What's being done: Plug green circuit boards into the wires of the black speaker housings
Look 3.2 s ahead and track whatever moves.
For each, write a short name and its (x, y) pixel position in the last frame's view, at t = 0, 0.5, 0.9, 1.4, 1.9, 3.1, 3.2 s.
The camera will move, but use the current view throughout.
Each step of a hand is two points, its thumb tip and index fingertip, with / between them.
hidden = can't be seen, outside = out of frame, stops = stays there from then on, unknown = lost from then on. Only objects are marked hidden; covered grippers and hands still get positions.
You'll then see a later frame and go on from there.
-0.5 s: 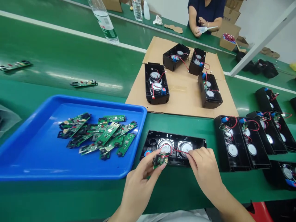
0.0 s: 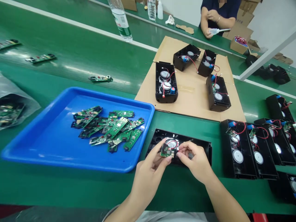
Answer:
green circuit board: (167, 151) (168, 153) (167, 153) (168, 155) (166, 158) (174, 152) (174, 152)
left hand: (171, 156)/(167, 140) (170, 155)/(169, 144) (169, 155)/(169, 143) (168, 158)/(172, 148) (167, 161)/(167, 151) (176, 158)/(172, 146) (176, 159)/(172, 148)
right hand: (179, 153)/(177, 152) (177, 154)/(175, 160) (178, 155)/(174, 158) (176, 155)/(177, 161) (177, 158)/(175, 150) (184, 159)/(180, 163) (184, 158)/(180, 163)

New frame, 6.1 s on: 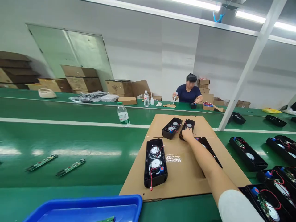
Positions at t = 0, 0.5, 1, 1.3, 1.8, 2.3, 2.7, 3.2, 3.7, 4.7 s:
black speaker housing: (188, 129) (188, 173) (189, 210) outside stops
right hand: (181, 137)/(182, 133) (185, 205)/(185, 199) unknown

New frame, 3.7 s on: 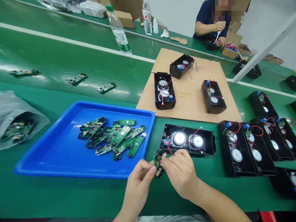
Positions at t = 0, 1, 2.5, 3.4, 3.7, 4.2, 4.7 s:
green circuit board: (159, 163) (183, 156) (181, 141) (179, 140) (178, 136) (181, 139) (183, 140)
left hand: (157, 168)/(153, 169) (184, 158)/(182, 152) (181, 145)/(186, 139) (182, 142)/(180, 137) (181, 137)/(178, 135) (184, 140)/(178, 138) (184, 142)/(182, 139)
right hand: (164, 163)/(159, 165) (200, 154)/(198, 157) (187, 142)/(185, 147) (195, 133)/(192, 134) (195, 138)/(190, 137) (191, 140)/(187, 142) (190, 140)/(187, 143)

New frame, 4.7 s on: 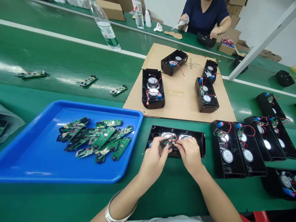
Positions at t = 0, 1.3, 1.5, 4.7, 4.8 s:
green circuit board: (168, 142) (161, 142) (162, 143) hidden hidden
black speaker housing: (174, 62) (174, 62) (174, 62) (185, 104) (185, 107)
green circuit board: (88, 81) (88, 81) (88, 81) (92, 70) (100, 73)
left hand: (169, 145)/(168, 141) (163, 142)/(158, 130) (162, 147)/(153, 128) (119, 85)/(116, 82) (122, 84)/(118, 80)
right hand: (176, 142)/(174, 145) (181, 164)/(180, 129) (184, 167)/(186, 130) (172, 125)/(169, 121) (171, 137)/(168, 133)

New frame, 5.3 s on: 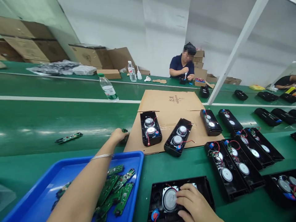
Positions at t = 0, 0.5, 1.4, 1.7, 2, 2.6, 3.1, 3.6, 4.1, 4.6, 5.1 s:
green circuit board: (124, 131) (89, 178) (143, 220) outside outside outside outside outside (170, 217) (168, 211) (170, 205)
left hand: (130, 132)/(128, 131) (99, 178)/(95, 172) outside/(143, 221) outside outside outside outside outside (175, 215)/(173, 206) (172, 210)/(173, 199) (172, 208)/(174, 195)
right hand: (177, 212)/(173, 204) outside (163, 219)/(158, 217) outside outside outside outside (184, 192)/(176, 194) (183, 206)/(179, 214) (183, 194)/(180, 199) (177, 199)/(178, 206)

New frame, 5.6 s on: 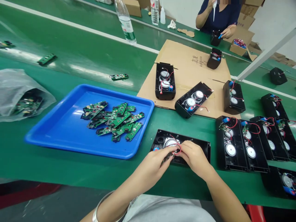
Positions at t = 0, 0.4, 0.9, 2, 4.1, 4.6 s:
green circuit board: (169, 155) (162, 156) (169, 150) (170, 153) hidden hidden
green circuit board: (119, 76) (119, 76) (119, 76) (119, 76) (140, 80) hidden
left hand: (171, 156)/(180, 149) (167, 155)/(172, 148) (170, 152)/(174, 144) (174, 155)/(176, 148) (145, 83)/(143, 85) unknown
right hand: (176, 151)/(175, 154) (181, 146)/(178, 141) (180, 154)/(175, 157) (181, 159)/(182, 144) unknown

